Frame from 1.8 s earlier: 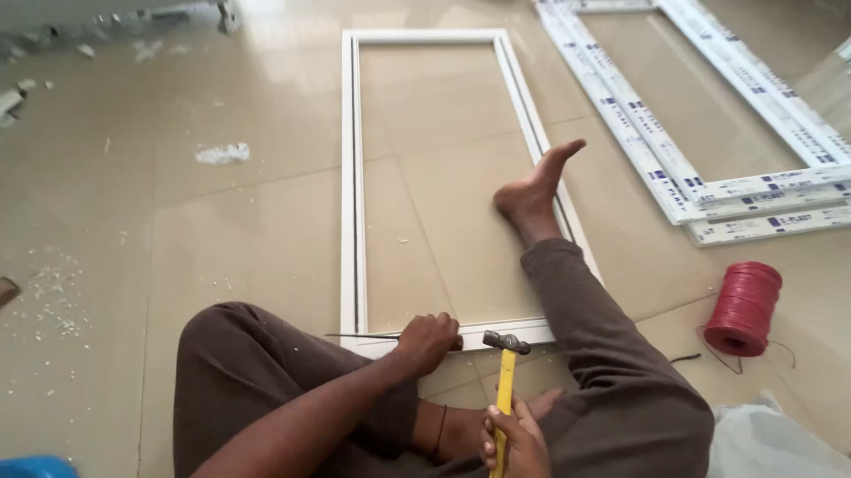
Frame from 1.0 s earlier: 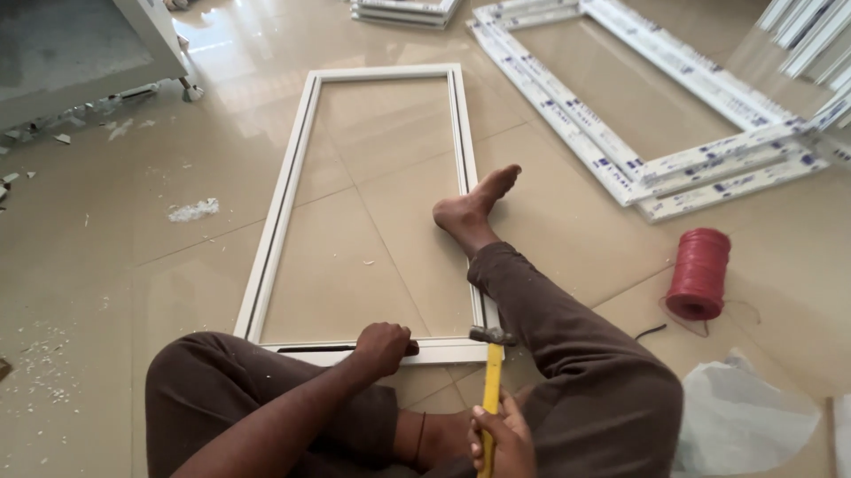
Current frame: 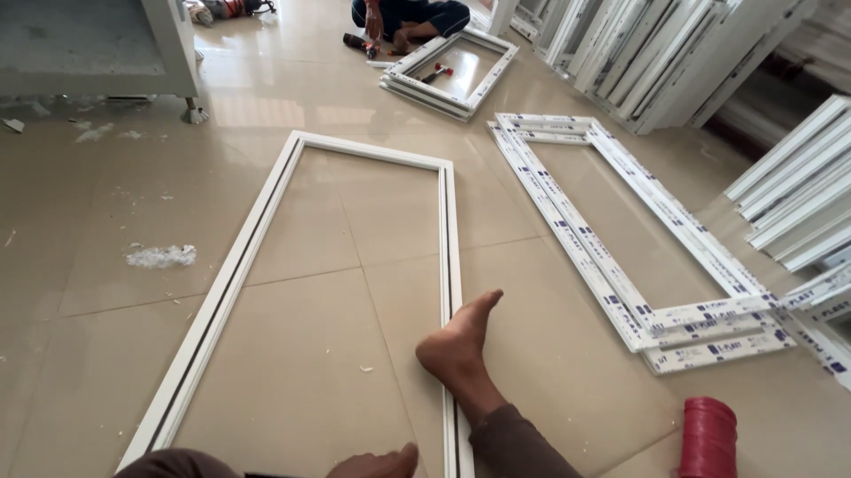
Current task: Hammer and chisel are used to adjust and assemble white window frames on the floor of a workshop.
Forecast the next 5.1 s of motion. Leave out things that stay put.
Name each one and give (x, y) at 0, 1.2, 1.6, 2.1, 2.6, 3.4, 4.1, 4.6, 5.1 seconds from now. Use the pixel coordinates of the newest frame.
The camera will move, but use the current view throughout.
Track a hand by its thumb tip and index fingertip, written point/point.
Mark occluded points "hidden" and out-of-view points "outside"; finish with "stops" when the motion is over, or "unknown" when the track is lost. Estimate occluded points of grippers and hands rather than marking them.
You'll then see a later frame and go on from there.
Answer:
wooden-handled chisel: hidden (332, 392) (335, 398) (332, 396) (328, 398) (336, 405) (344, 407) stops
left hand: (406, 471)/(403, 462) (311, 347)/(333, 364) (315, 352)/(336, 367) (313, 349)/(334, 371) (300, 337)/(319, 372) (313, 335)/(325, 359) (324, 338)/(335, 357) stops

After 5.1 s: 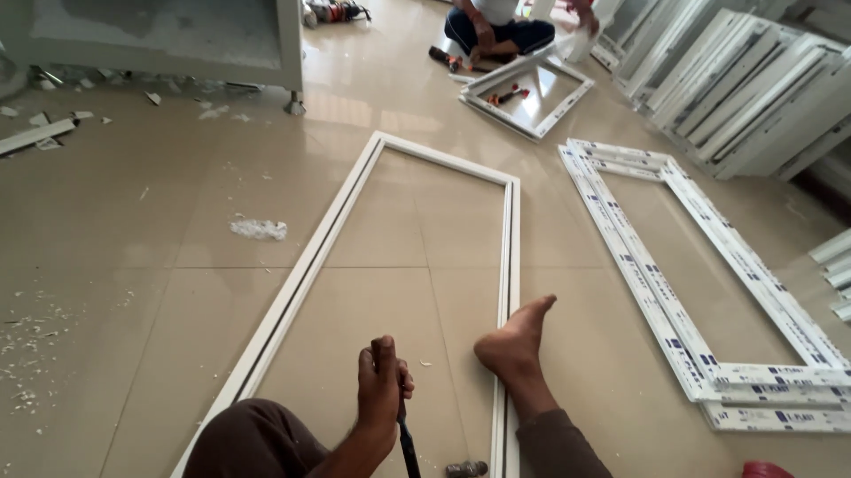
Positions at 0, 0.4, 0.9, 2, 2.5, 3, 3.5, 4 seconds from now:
yellow-handled ball-peen hammer: (467, 470) outside outside outside outside outside outside (540, 461)
wooden-handled chisel: (400, 409) (396, 417) (403, 419) (446, 448) (435, 452) (432, 454) (439, 457) (441, 465)
left hand: (385, 337)/(393, 355) (382, 345)/(389, 357) (409, 388)/(400, 396) (459, 464)/(451, 439) (442, 475)/(449, 448) (443, 472)/(446, 453) (447, 475)/(450, 453) outside/(450, 463)
right hand: (552, 308)/(505, 304) (523, 318)/(520, 312) outside outside outside outside outside outside/(545, 452)

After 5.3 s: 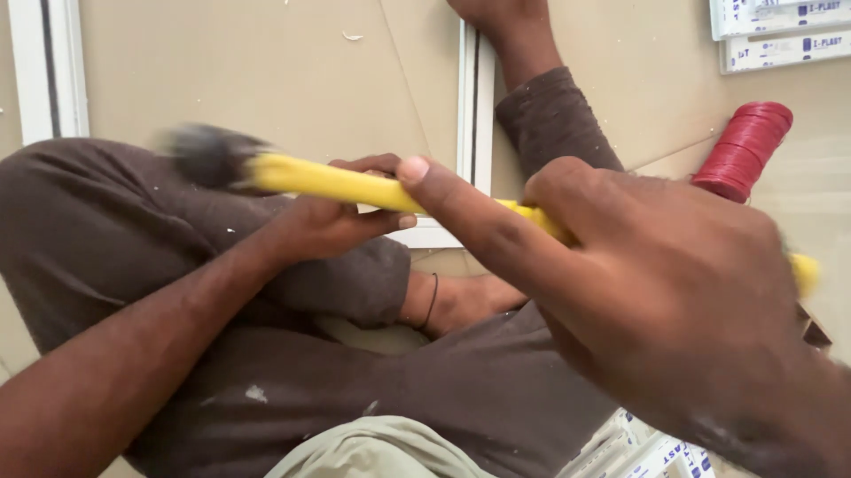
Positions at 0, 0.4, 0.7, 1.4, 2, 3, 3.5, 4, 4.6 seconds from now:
yellow-handled ball-peen hammer: (432, 199) (437, 244) (555, 257) (607, 234) (598, 235) (687, 243) (743, 249) (812, 355) (589, 267)
wooden-handled chisel: (379, 179) (400, 203) (389, 192) (522, 130) (534, 121) (559, 175) (552, 182) (547, 187) (515, 183)
left hand: (412, 222)/(420, 185) (410, 211)/(429, 194) (421, 214)/(424, 177) (554, 154)/(541, 137) (574, 136)/(564, 119) (584, 197)/(591, 171) (582, 204)/(576, 190) (577, 207)/(561, 196) (559, 209)/(536, 196)
right hand: (530, 248)/(422, 179) (521, 286)/(428, 213) (589, 301)/(550, 215) (601, 262)/(603, 230) (591, 261)/(594, 231) unknown

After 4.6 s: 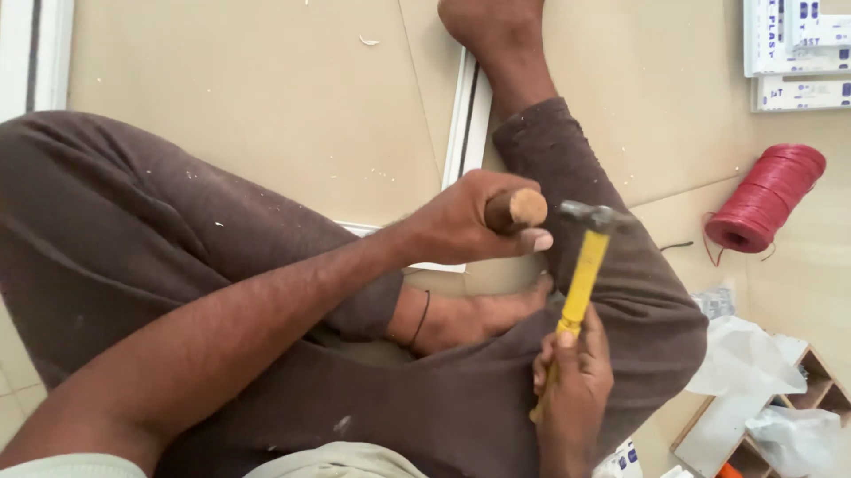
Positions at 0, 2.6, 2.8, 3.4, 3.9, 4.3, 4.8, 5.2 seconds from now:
yellow-handled ball-peen hammer: (577, 300) hidden (609, 325) (554, 306) (552, 295) (549, 295) (546, 295) (592, 292)
wooden-handled chisel: (505, 212) (492, 220) (491, 209) (377, 150) (392, 196) (402, 202) (394, 192) (433, 204)
left hand: (547, 243)/(525, 227) (484, 252)/(506, 202) (481, 241)/(495, 194) (399, 144)/(385, 102) (421, 213)/(404, 165) (434, 224)/(420, 177) (427, 212)/(411, 166) (455, 230)/(450, 175)

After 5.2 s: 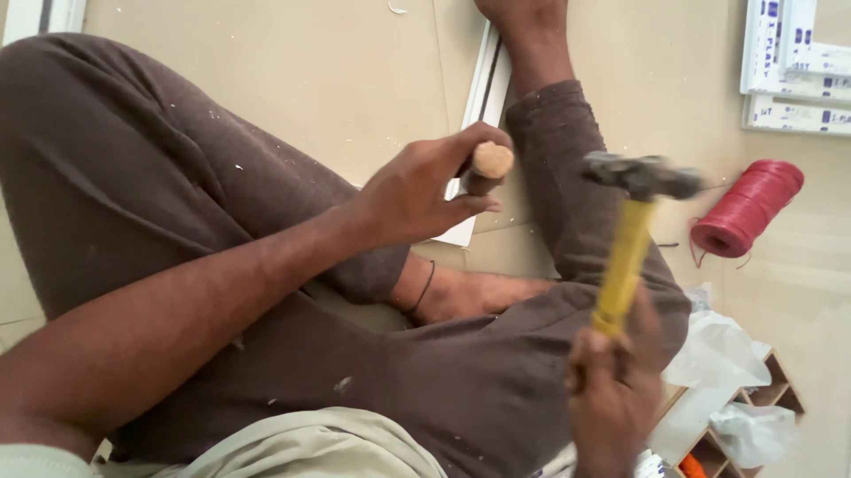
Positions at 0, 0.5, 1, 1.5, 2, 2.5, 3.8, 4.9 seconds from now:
yellow-handled ball-peen hammer: (620, 279) (658, 293) (619, 292) (762, 413) (577, 295) (549, 273) (645, 324) (618, 318)
wooden-handled chisel: (481, 175) (468, 171) (495, 196) (497, 196) (498, 190) (462, 134) (467, 195) (562, 224)
left hand: (498, 203)/(504, 148) (490, 202)/(493, 148) (502, 229)/(522, 179) (501, 225)/(518, 181) (507, 225)/(523, 182) (472, 160)/(483, 76) (488, 227)/(485, 191) (611, 240)/(597, 220)
right hand: (596, 335)/(631, 286) (634, 367)/(689, 310) (606, 359)/(655, 311) (622, 395)/(646, 374) (573, 357)/(619, 313) (532, 304)/(549, 271) (632, 357)/(674, 323) (600, 352)/(622, 313)

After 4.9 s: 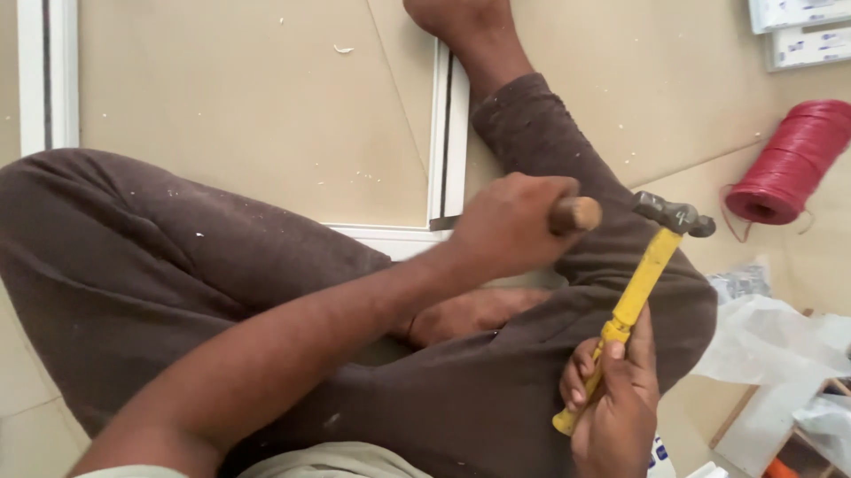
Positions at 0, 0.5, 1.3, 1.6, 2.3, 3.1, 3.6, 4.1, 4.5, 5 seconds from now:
yellow-handled ball-peen hammer: (632, 303) (691, 297) (678, 290) (687, 301) (663, 288) (661, 279) (693, 447) (644, 298) (661, 309) (592, 296)
wooden-handled chisel: (532, 218) (529, 204) (604, 195) (525, 144) (522, 203) (547, 183) (555, 215) (532, 212) (521, 209) (499, 168)
left hand: (586, 223)/(568, 205) (592, 191)/(586, 180) (672, 216)/(709, 179) (589, 182)/(605, 134) (577, 210)/(549, 190) (596, 206)/(578, 165) (595, 246)/(584, 207) (573, 241)/(552, 211) (564, 243)/(544, 212) (557, 193)/(532, 172)
right hand: (615, 343)/(638, 296) (673, 336)/(700, 279) (657, 328)/(687, 280) (667, 335)/(699, 290) (637, 326)/(677, 285) (627, 325)/(672, 286) (651, 373)/(702, 330) (750, 401)/(714, 385) (634, 379)/(688, 329) (572, 348)/(606, 299)

